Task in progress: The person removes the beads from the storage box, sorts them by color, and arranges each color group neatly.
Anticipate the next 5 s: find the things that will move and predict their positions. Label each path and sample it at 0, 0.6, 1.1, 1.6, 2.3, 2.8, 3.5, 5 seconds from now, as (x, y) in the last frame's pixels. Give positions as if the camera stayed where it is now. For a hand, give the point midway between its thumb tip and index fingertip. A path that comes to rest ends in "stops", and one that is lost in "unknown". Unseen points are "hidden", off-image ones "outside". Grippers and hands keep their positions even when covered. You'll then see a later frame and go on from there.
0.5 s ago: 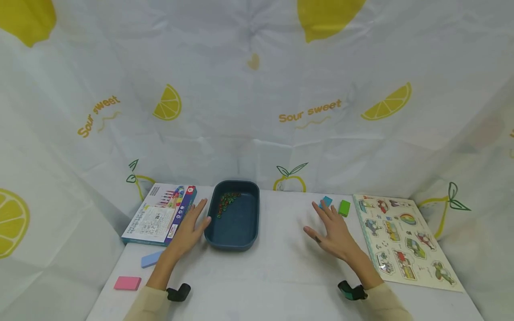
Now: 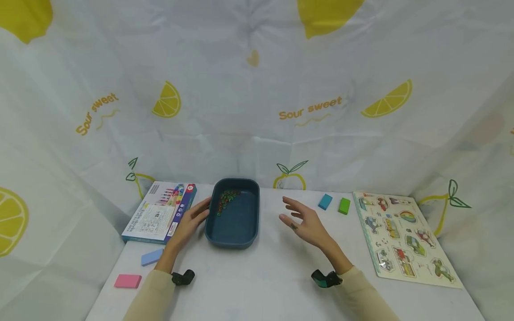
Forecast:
right hand: (287, 208) (246, 194) (224, 204) (223, 215) (232, 203) (274, 209) (277, 215) (233, 208)

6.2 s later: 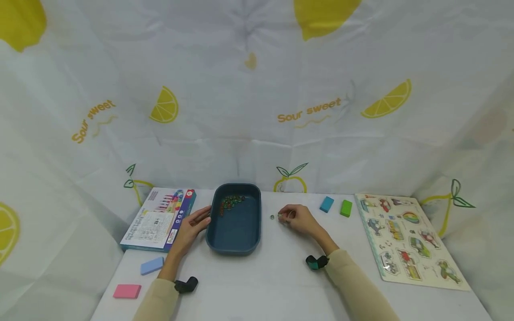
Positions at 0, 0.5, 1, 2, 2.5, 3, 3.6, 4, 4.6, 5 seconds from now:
red glass bead: hidden hidden hidden hidden (237, 197) (277, 213) (273, 223) stops
right hand: (286, 217) (284, 218) (257, 197) (226, 216) (242, 200) (283, 216) (281, 226) (264, 205) (237, 201) (239, 204)

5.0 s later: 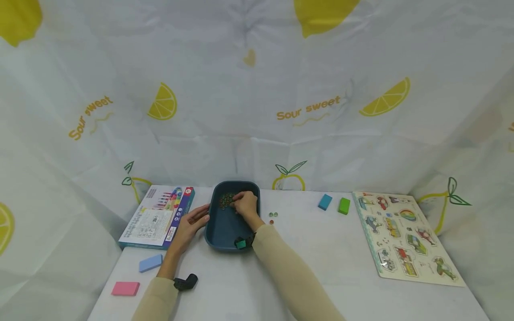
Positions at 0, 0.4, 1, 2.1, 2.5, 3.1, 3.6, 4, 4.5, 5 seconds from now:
green glass bead: hidden hidden (229, 197) (280, 214) stops
right hand: (238, 202) (237, 203) (234, 196) (285, 220) (286, 216) (262, 195) (230, 203) (230, 207) (229, 205) (266, 208)

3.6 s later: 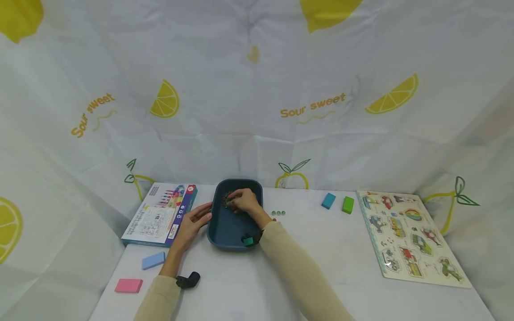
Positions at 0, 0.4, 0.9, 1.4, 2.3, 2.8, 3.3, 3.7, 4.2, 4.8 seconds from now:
red glass bead: hidden hidden hidden (265, 203) (280, 220) stops
red glass bead: hidden hidden hidden hidden hidden hidden hidden hidden (246, 195) (286, 220)
right hand: (233, 202) (233, 206) (232, 203) (268, 207) (287, 223) (258, 197) (231, 203) (231, 207) (251, 198) (292, 224)

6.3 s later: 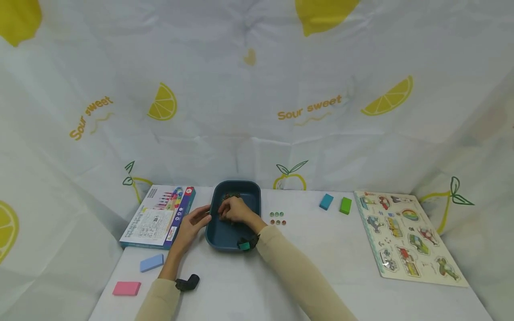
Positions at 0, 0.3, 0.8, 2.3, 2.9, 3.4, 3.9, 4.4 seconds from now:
red glass bead: hidden (222, 208) (281, 211) (290, 222) stops
red glass bead: hidden hidden hidden hidden hidden (245, 200) (298, 220) (295, 221)
right hand: (226, 217) (227, 210) (285, 213) (230, 205) (225, 211) (251, 203) (304, 224) (303, 221)

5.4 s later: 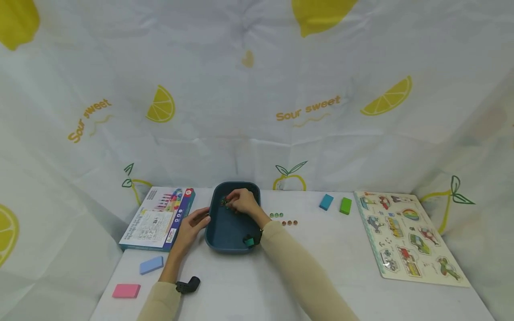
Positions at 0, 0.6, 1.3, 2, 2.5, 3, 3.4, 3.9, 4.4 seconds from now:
green glass bead: hidden hidden (281, 202) (286, 213) stops
right hand: (232, 203) (230, 206) (286, 205) (293, 214) (251, 187) (236, 196) (237, 198) (232, 206) (226, 219)

